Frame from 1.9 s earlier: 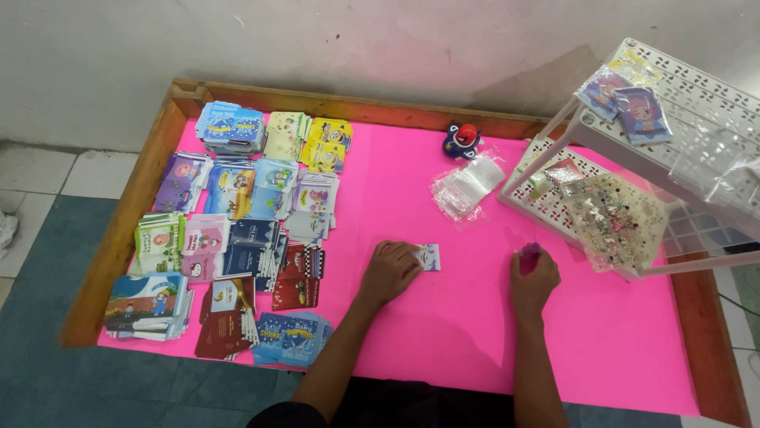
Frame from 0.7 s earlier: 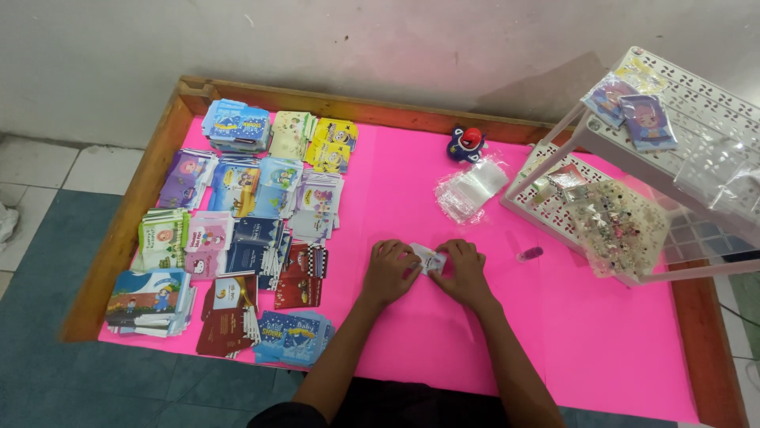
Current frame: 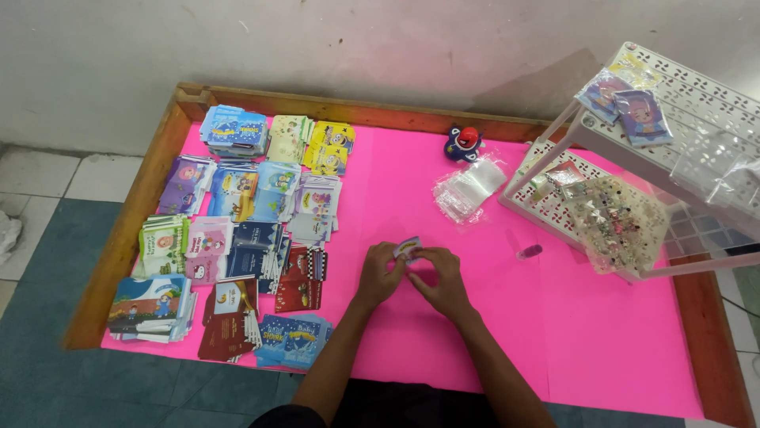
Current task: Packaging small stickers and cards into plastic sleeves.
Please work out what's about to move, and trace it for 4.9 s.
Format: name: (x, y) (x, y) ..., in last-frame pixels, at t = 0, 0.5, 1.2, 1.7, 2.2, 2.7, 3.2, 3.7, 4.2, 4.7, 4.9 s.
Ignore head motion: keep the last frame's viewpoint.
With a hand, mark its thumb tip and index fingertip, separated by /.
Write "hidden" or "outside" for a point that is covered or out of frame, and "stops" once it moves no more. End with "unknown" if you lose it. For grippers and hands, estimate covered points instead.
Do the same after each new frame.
small lavender cartoon envelope: (407, 250) (413, 254) (410, 252) (411, 252) (412, 256) (418, 263) (421, 255) (416, 277) (418, 259) (423, 267) (422, 267)
clear plastic sleeve: hidden hidden hidden hidden (470, 196) (423, 244) (413, 242) (412, 260) (411, 249) (411, 262) (411, 262)
left hand: (403, 260)/(402, 259) (412, 262)/(402, 265) (411, 256)/(402, 261) (411, 258)/(403, 262) (410, 261)/(404, 261) (413, 268)/(412, 267) (411, 261)/(412, 259) (401, 253)/(414, 250) (402, 253)/(404, 242) (402, 254)/(409, 249) (402, 254)/(407, 252)
right hand: (407, 275)/(413, 256) (424, 260)/(425, 258) (462, 205)/(470, 191) (470, 199)/(467, 200) (466, 204)/(465, 200) (432, 242)/(426, 229) (426, 258)/(427, 253) (419, 277)/(422, 275) (423, 261)/(425, 256) (424, 262)/(429, 263) (425, 263)/(430, 265)

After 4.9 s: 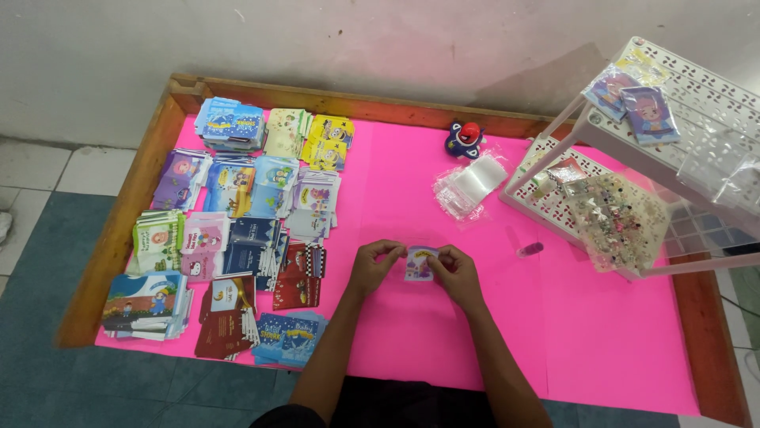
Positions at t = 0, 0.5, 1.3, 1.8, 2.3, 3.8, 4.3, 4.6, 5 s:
small lavender cartoon envelope: (420, 264) (422, 261) (410, 277) (418, 265) (426, 228) (417, 241) (412, 245) (406, 252) (400, 266)
right hand: (424, 260)/(428, 262) (428, 261)/(430, 261) (414, 276)/(417, 273) (423, 264)/(425, 262) (435, 229)/(439, 233) (422, 239)/(426, 240) (424, 237)/(422, 225) (416, 243)/(413, 234) (409, 255)/(406, 249)

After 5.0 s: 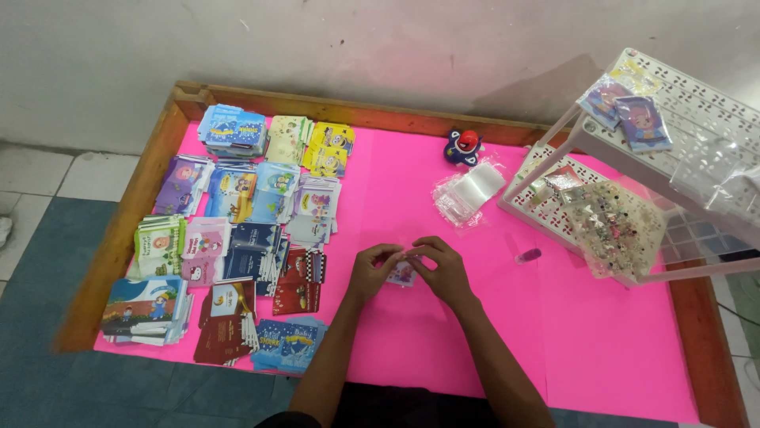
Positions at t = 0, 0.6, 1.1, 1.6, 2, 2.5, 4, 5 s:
small lavender cartoon envelope: (403, 271) (413, 263) (419, 254) (419, 246) (401, 184) (384, 161) stops
clear plastic sleeve: (404, 266) (413, 258) (420, 247) (421, 241) (402, 179) (385, 157) stops
left hand: (401, 258)/(402, 252) (399, 256)/(401, 248) (403, 258)/(404, 255) (401, 252)/(400, 246) (397, 254)/(401, 251) (396, 255)/(402, 251) (383, 218)/(383, 213) (342, 134)/(338, 144)
right hand: (411, 260)/(409, 255) (423, 260)/(432, 238) (432, 263)/(430, 255) (432, 255)/(438, 248) (413, 192)/(413, 188) (383, 185)/(385, 171) (430, 258)/(416, 254) (436, 258)/(419, 254)

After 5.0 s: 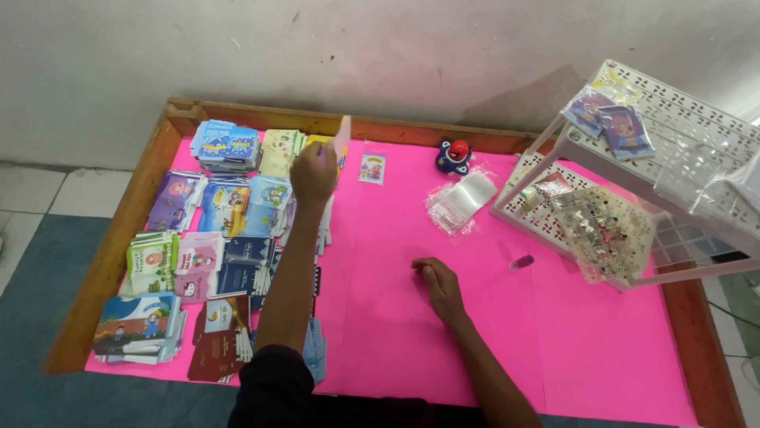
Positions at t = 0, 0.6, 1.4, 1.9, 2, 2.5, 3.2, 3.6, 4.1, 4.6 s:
yellow Minions paper envelope: (341, 143) (404, 269) (402, 254) (408, 255) (408, 256) (409, 256) (410, 258) (405, 263) (413, 259) (421, 266)
left hand: (329, 146)/(326, 156) (397, 240)/(396, 244) (405, 284)/(406, 280) (404, 281)/(405, 277) (404, 281)/(404, 276) (403, 279)/(402, 275) (393, 279)/(403, 275) (397, 290)/(410, 279) (398, 291)/(405, 288) (402, 289)/(405, 285)
right hand: (427, 266)/(410, 263) (424, 268)/(429, 251) (421, 263)/(423, 251) (416, 279)/(417, 276) (415, 278)/(417, 277) (412, 279)/(418, 278) (429, 285)/(422, 269) (428, 287)/(416, 267) (427, 287)/(416, 271) (416, 289)/(415, 285)

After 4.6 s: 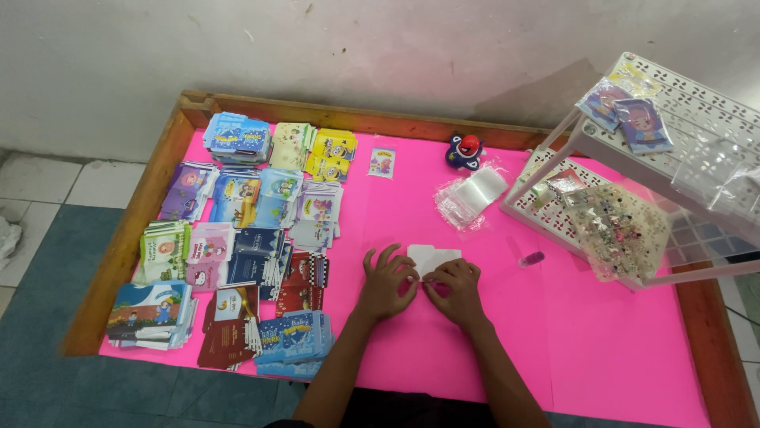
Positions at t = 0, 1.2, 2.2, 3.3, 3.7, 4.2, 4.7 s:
left hand: (411, 284)/(414, 281) (412, 281)/(404, 243) (416, 282)/(409, 267) stops
right hand: (425, 285)/(424, 281) (430, 282)/(428, 264) (445, 273)/(441, 258) (428, 279)/(427, 264) (425, 277)/(418, 268) (431, 274)/(425, 266) (435, 273)/(434, 253)

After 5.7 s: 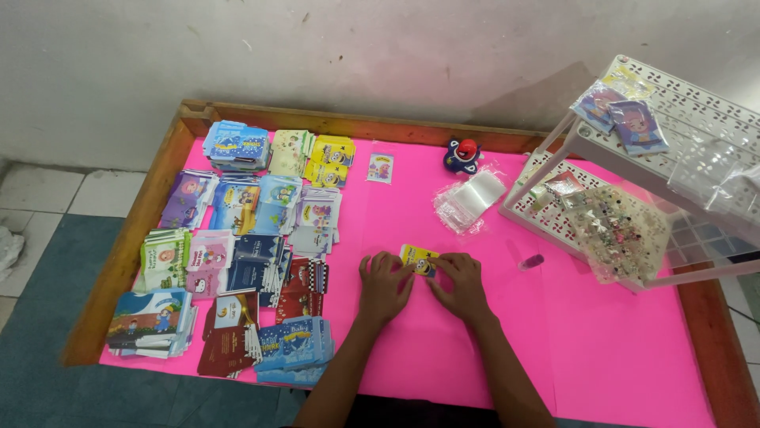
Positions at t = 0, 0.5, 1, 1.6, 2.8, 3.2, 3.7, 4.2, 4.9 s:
purple glue stick: (532, 262) (532, 262) (532, 262) (532, 262) (446, 286) (431, 298) (448, 279) (437, 289) (438, 288)
yellow Minions paper envelope: (419, 260) (419, 265) (418, 282) (419, 279) (414, 274) stops
left hand: (412, 277)/(413, 268) (414, 280)/(411, 259) (408, 278)/(409, 269) (402, 276)/(404, 268) stops
right hand: (429, 280)/(429, 260) (426, 276)/(428, 271) (431, 276)/(428, 274) (526, 262)/(563, 255) (439, 286)/(441, 272) (424, 299)/(422, 286) (438, 279)/(441, 267) (429, 291)/(429, 278) (429, 290)/(430, 277)

